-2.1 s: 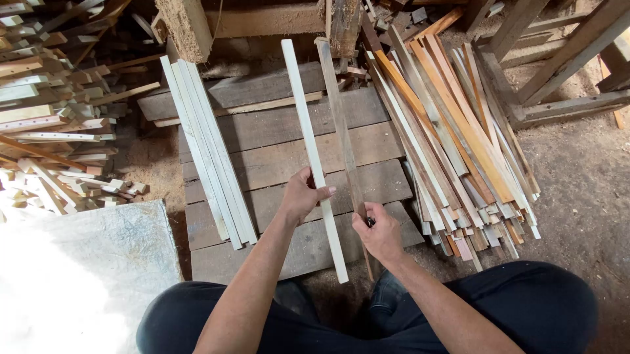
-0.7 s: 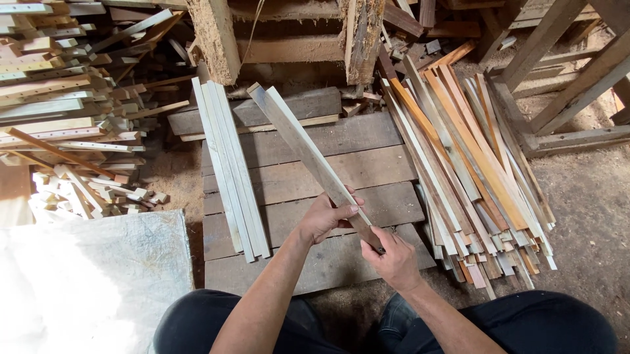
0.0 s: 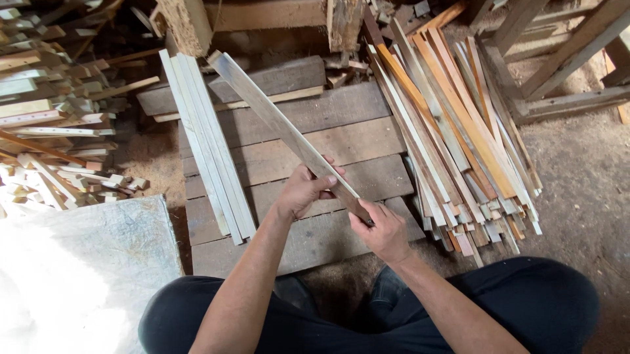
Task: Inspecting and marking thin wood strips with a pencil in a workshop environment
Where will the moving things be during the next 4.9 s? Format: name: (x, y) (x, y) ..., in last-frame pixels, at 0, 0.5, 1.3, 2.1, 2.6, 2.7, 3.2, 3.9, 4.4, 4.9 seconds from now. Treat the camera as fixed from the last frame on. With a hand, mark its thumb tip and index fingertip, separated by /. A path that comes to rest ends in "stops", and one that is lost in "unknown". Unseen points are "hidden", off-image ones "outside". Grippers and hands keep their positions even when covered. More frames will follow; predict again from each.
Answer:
dark wooden template slat: (293, 141) (287, 130) (267, 120) (267, 120) (262, 115) (265, 114) (327, 125) (297, 122) (314, 123) (293, 123)
pale wood strip: (300, 137) (296, 127) (278, 116) (277, 118) (273, 111) (275, 110) (339, 125) (307, 117) (324, 120) (304, 120)
dark green pencil: hidden (377, 210) (389, 209) (388, 212) (395, 205) (403, 207) (393, 196) (398, 215) (391, 196) (400, 220)
left hand: (338, 182)/(331, 162) (324, 166)/(318, 143) (301, 150)/(300, 133) (303, 152)/(302, 129) (306, 155)/(303, 132) (318, 162)/(312, 139) (375, 203)/(373, 178) (346, 180)/(341, 157) (367, 194)/(367, 173) (343, 178)/(337, 157)
right hand: (350, 213)/(360, 202) (351, 218)/(357, 202) (361, 215)/(351, 189) (360, 208)/(354, 190) (374, 196)/(363, 184) (406, 179)/(386, 168) (385, 181)/(374, 181) (392, 198)/(372, 206) (381, 186)/(367, 180) (393, 211)/(376, 214)

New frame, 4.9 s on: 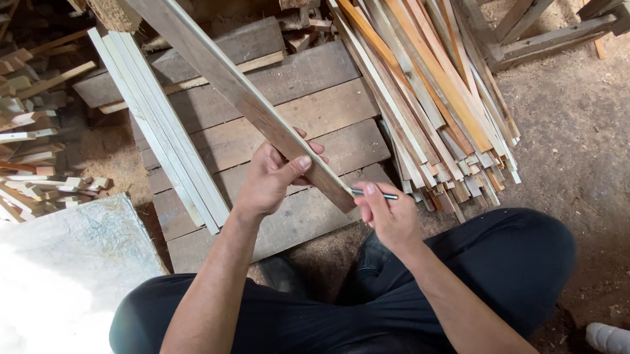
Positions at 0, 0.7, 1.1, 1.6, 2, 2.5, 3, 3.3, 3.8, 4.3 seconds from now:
dark wooden template slat: (248, 102) (253, 105) (299, 118) (280, 113) (244, 112) (263, 108) (319, 157) (302, 145) (276, 131) (336, 165)
pale wood strip: (260, 98) (264, 100) (310, 114) (293, 110) (256, 105) (275, 103) (330, 149) (313, 139) (288, 125) (346, 158)
dark green pencil: (374, 194) (367, 205) (357, 166) (360, 171) (372, 196) (364, 203) (359, 155) (357, 180) (356, 186) (386, 159)
left hand: (309, 157)/(302, 134) (298, 150)/(293, 126) (345, 180)/(340, 159) (328, 171)/(323, 156) (294, 150)/(286, 130) (310, 155)/(305, 134) (345, 182)/(338, 169) (328, 167)/(324, 152) (310, 154)/(306, 142) (357, 200)/(352, 189)
right hand: (366, 185)/(350, 190) (346, 209)/(345, 200) (347, 159)/(334, 148) (349, 163)/(332, 159) (363, 189)/(352, 190) (338, 207)/(340, 201) (351, 149)/(335, 136) (346, 170)/(334, 168) (344, 175)/(331, 180) (383, 152)/(362, 141)

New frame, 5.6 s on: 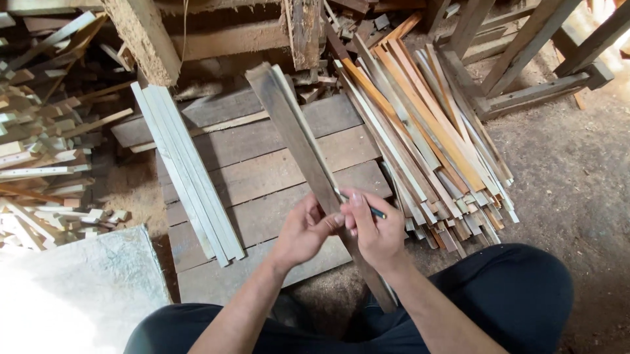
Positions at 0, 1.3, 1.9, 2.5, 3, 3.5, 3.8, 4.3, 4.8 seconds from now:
dark wooden template slat: (325, 193) (303, 187) (302, 206) stops
pale wood strip: (335, 186) (333, 186) (293, 175) (202, 173) (186, 166) (210, 161) stops
pale wood strip: (384, 133) (384, 133) (384, 133) (384, 133) (384, 133) (384, 133) (379, 116) (388, 124) (356, 160)
dark green pencil: (362, 205) (362, 217) (330, 221) (246, 199) (234, 194) (349, 184) (376, 182) (416, 180) (393, 219)
left hand: (355, 216)/(351, 205) (307, 192)/(303, 187) (303, 190)/(304, 190) (213, 203)/(213, 198) (213, 195)/(211, 191) (324, 194)/(326, 192) (371, 194)/(367, 187) (374, 196)/(371, 190) (361, 184)/(357, 179)
right hand: (352, 194)/(337, 193) (348, 208)/(345, 213) (315, 220)/(318, 215) (236, 204)/(234, 201) (232, 189)/(231, 193) (348, 193)/(352, 200) (409, 185)/(415, 178) (414, 184)/(419, 188) (381, 225)/(379, 232)

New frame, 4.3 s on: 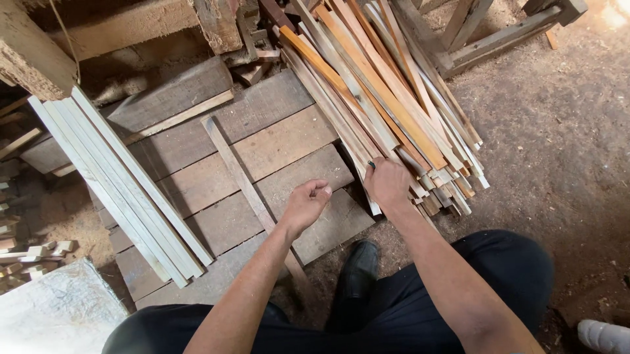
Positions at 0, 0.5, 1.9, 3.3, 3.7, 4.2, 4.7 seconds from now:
dark wooden template slat: (259, 208) (259, 208) (259, 208) (272, 204) (280, 197) (244, 169) (234, 170)
pale wood strip: (337, 110) (305, 155) (241, 173) (126, 158) (120, 161) (249, 181) (245, 165)
dark green pencil: (372, 165) (347, 214) (302, 229) (292, 222) (301, 218) (298, 228) (297, 233)
left hand: (327, 192)/(325, 185) (312, 181)/(310, 175) (250, 194)/(247, 182) (180, 176)/(176, 159) (132, 175)/(136, 179) (253, 199)/(250, 183) (253, 189)/(246, 178)
right hand: (370, 170)/(376, 173) (335, 223)/(336, 229) (284, 245)/(293, 232) (277, 229)/(290, 224) (286, 226)/(293, 212) (278, 225)/(285, 208) (279, 230)/(284, 212)

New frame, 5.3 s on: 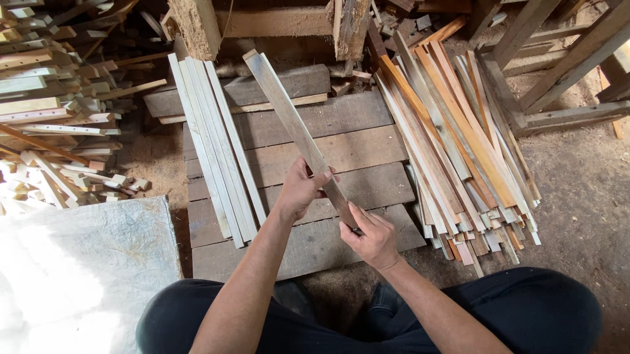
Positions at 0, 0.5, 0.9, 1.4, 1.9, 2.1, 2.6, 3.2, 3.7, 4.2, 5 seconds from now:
dark wooden template slat: (309, 150) (298, 135) (297, 122) (295, 122) (288, 121) (310, 125) (328, 128) (299, 122) (320, 128) (289, 125) (312, 140)
pale wood strip: (315, 147) (305, 129) (306, 119) (303, 118) (295, 117) (316, 120) (337, 127) (307, 119) (329, 123) (299, 122) (320, 136)
dark green pencil: (356, 231) (377, 213) (384, 212) (392, 210) (402, 200) (407, 204) (394, 202) (407, 222) (393, 202) (417, 237) (393, 204)
left hand: (330, 173)/(322, 163) (327, 160)/(321, 149) (337, 170)/(331, 153) (333, 169)/(328, 147) (332, 167)/(322, 150) (353, 188)/(346, 169) (373, 206)/(367, 187) (346, 174)/(336, 157) (375, 212)/(369, 188) (338, 176)/(328, 158) (348, 181)/(340, 167)
right hand: (339, 222)/(349, 204) (354, 210)/(372, 233) (376, 206)/(371, 226) (377, 207)/(371, 220) (393, 192)/(377, 195) (436, 186)/(395, 191) (385, 192)/(373, 189) (394, 211)/(383, 210) (384, 192)/(370, 186) (406, 224)/(394, 223) (395, 212)/(390, 194)

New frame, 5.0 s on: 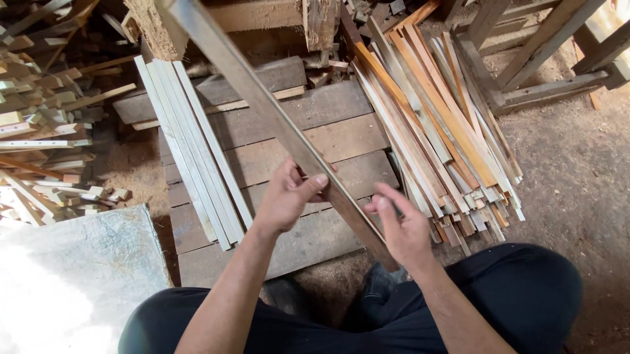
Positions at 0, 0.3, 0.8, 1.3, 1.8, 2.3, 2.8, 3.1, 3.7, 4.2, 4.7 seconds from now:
dark wooden template slat: (287, 136) (311, 148) (312, 138) (297, 131) (304, 146) (364, 202) (316, 167) (331, 178) (336, 178) (358, 198) (352, 196)
pale wood strip: (297, 131) (322, 142) (324, 134) (308, 125) (314, 142) (372, 192) (327, 159) (341, 171) (346, 172) (367, 190) (363, 191)
dark green pencil: (375, 194) (364, 181) (370, 183) (384, 203) (375, 221) (406, 148) (374, 203) (374, 192) (374, 165) (374, 139) hidden
left hand: (329, 175)/(320, 161) (358, 197)/(349, 184) (355, 196)/(350, 178) (347, 182)/(340, 165) (321, 166)/(318, 149) (375, 219)/(375, 206) (335, 176)/(330, 164) (340, 182)/(338, 170) (341, 189)/(345, 169) (367, 209)/(367, 198) (358, 202)/(359, 196)
right hand: (379, 202)/(373, 185) (355, 173)/(341, 168) (360, 173)/(348, 169) (363, 202)/(363, 187) (348, 228)/(350, 215) (406, 149)/(386, 121) (353, 200)/(342, 201) (358, 197)/(349, 212) (367, 201)/(355, 204) (387, 136)/(362, 124) (373, 132)/(349, 146)

